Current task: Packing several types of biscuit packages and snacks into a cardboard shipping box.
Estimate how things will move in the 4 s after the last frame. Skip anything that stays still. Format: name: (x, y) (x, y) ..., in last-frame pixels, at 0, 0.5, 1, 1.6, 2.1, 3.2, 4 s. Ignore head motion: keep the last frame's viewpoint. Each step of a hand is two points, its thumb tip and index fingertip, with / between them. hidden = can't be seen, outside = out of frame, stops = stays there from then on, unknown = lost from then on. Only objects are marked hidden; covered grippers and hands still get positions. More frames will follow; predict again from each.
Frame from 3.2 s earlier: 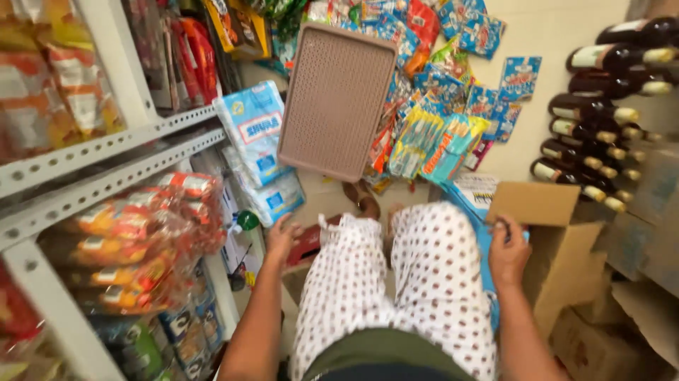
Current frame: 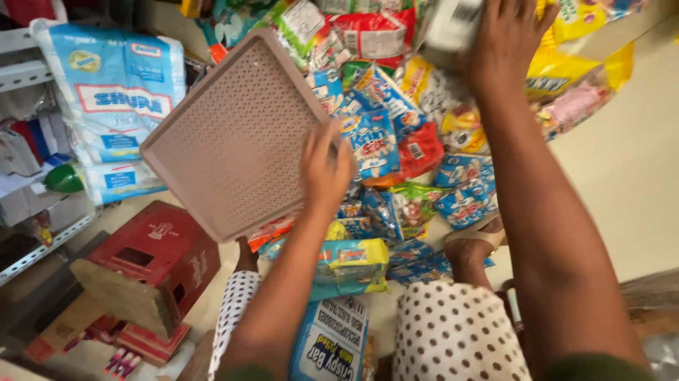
mauve perforated plastic tray: (242, 135) (228, 75) (228, 75) (228, 75) (273, 149) (245, 321) (280, 171)
blue Rebisco biscuit pack: (453, 26) (399, 178) (386, 173) (419, 180) outside stops
red Rebisco peanut butter biscuit pack: hidden hidden outside (336, 202) (381, 26) stops
right hand: (474, 57)/(491, 2) (405, 174)/(430, 156) (379, 169)/(418, 147) (403, 192)/(442, 168) (371, 194)/(391, 175) (409, 378)/(423, 345) (587, 243)/(574, 242)

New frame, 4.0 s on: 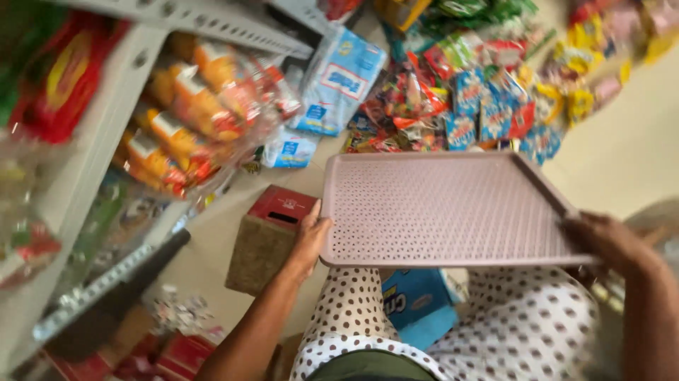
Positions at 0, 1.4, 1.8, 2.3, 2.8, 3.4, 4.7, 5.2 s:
mauve perforated plastic tray: (451, 210) (350, 290) (361, 280) (354, 278) (355, 276) (348, 307) stops
blue Rebisco biscuit pack: (477, 111) (477, 111) (477, 111) (477, 111) (477, 111) (477, 111) (477, 111) (494, 103)
cardboard shipping box with blue Crispy Bar print: (422, 307) (422, 307) (427, 340) (402, 327) (403, 329) (406, 344) (438, 327) (438, 327)
left hand: (330, 221)/(328, 200) (361, 221)/(374, 195) (411, 216)/(424, 205) (412, 222)/(426, 217) (411, 220)/(431, 215) (392, 244)/(417, 239) (508, 136)/(532, 131) (507, 133)/(522, 129)
right hand: (571, 222)/(567, 227) outside outside (389, 361)/(403, 355) (386, 356)/(406, 351) (383, 346)/(425, 357) unknown

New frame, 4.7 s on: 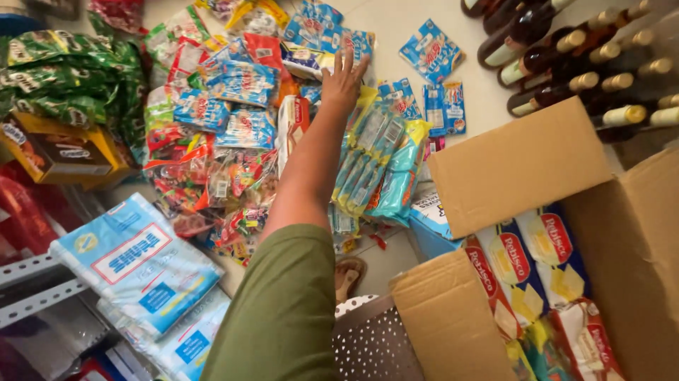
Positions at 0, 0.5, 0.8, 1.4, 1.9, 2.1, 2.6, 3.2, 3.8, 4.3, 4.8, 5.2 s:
blue Rebisco biscuit pack: (315, 64) (319, 68) (289, 70) (576, 346) outside outside outside outside outside outside outside outside
left hand: (354, 83)/(365, 55) (347, 84)/(352, 66) (303, 95)/(269, 70) outside/(445, 379) outside/(552, 361) outside/(558, 371) outside outside outside (543, 369)/(547, 345) (535, 377)/(542, 367) (539, 358)/(547, 356)

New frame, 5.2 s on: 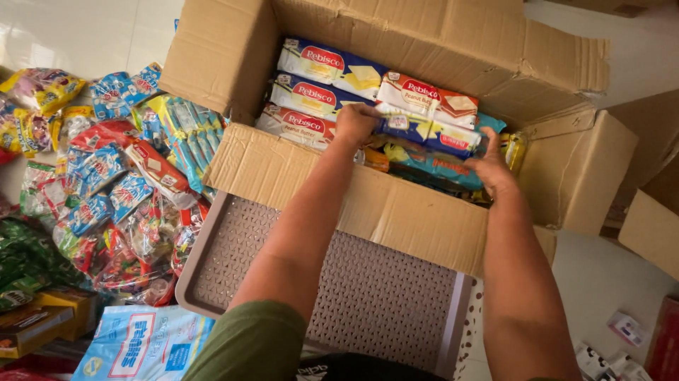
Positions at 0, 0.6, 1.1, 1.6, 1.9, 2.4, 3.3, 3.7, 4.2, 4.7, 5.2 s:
blue Rebisco biscuit pack: (426, 131) (423, 132) (420, 144) (421, 144) (421, 139) (418, 138) (409, 140) (416, 144) stops
red Rebisco peanut butter biscuit pack: (161, 174) (161, 174) (161, 174) (161, 174) (161, 174) (161, 174) (161, 174) (161, 174) (134, 185) (139, 180) (144, 177)
left hand: (377, 118)/(379, 112) (371, 117)/(379, 113) (379, 118)/(375, 113) (377, 118)/(371, 118) (372, 121)/(368, 125) (373, 122)/(369, 122) (348, 168)/(342, 156) (263, 164)/(266, 145) (157, 201)/(142, 206) (176, 193)/(153, 199) (180, 198)/(129, 196)
right hand: (465, 163)/(479, 129) (451, 164)/(467, 134) (462, 152)/(464, 152) (459, 153)/(459, 158) (472, 143)/(473, 143) (437, 161)/(436, 140) (379, 145)/(375, 126) (300, 265)/(294, 222) (277, 280)/(274, 238) (286, 281)/(292, 238) (290, 279)/(297, 237)

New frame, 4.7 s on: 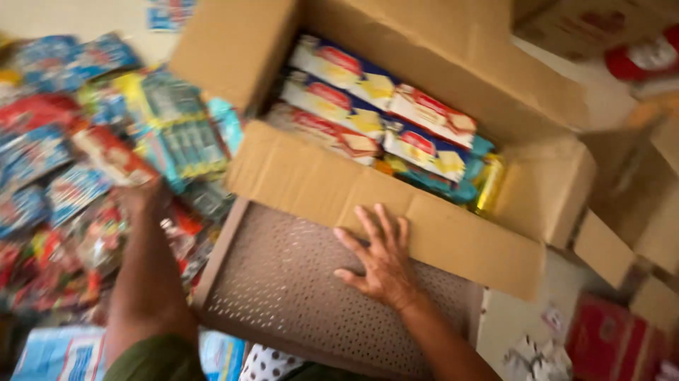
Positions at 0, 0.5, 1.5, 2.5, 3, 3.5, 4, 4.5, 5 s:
red Rebisco peanut butter biscuit pack: (115, 157) (121, 155) (107, 159) (439, 233) (424, 233) (421, 245) (420, 264) (415, 265) (405, 264)
left hand: (164, 177)/(131, 181) (166, 182)/(103, 174) (93, 240)/(109, 214) (407, 249)/(412, 230) (388, 241)/(389, 212) (390, 270)/(390, 226) (374, 296)/(378, 278) (378, 297)/(381, 250) (386, 278)/(374, 235)
right hand: (336, 273)/(339, 230) (338, 271)/(342, 229) (340, 282)/(342, 240) (514, 247)/(496, 238) (503, 263)/(489, 249) (496, 275)/(496, 248) (483, 313)/(499, 279) (485, 322)/(493, 275) (492, 295)/(495, 266)

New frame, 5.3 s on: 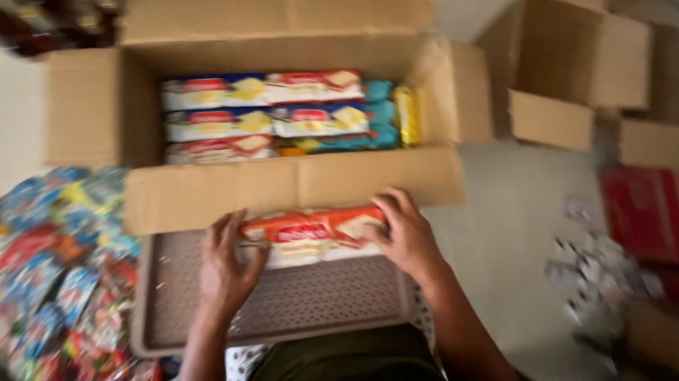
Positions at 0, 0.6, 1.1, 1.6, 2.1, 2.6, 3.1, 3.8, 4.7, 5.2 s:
red Rebisco peanut butter biscuit pack: (314, 236) (327, 231) (317, 203) (332, 116) (329, 134) (331, 143) (327, 143) (317, 143) (332, 151) (328, 150)
left hand: (267, 252)/(247, 212) (286, 261)/(281, 209) (263, 238)/(262, 177) (300, 143)/(296, 98) (307, 155)/(296, 118) (300, 155)/(284, 124) (290, 135)/(285, 130) (301, 154)/(294, 146) (302, 153)/(294, 153) (294, 127)/(273, 99)
right hand: (365, 228)/(374, 197) (373, 253)/(360, 199) (376, 231)/(362, 167) (372, 137)/(364, 86) (364, 148)/(355, 115) (363, 145)/(370, 123) (359, 152)/(360, 123) (321, 162)/(314, 161) (357, 134)/(363, 130) (346, 104)/(358, 79)

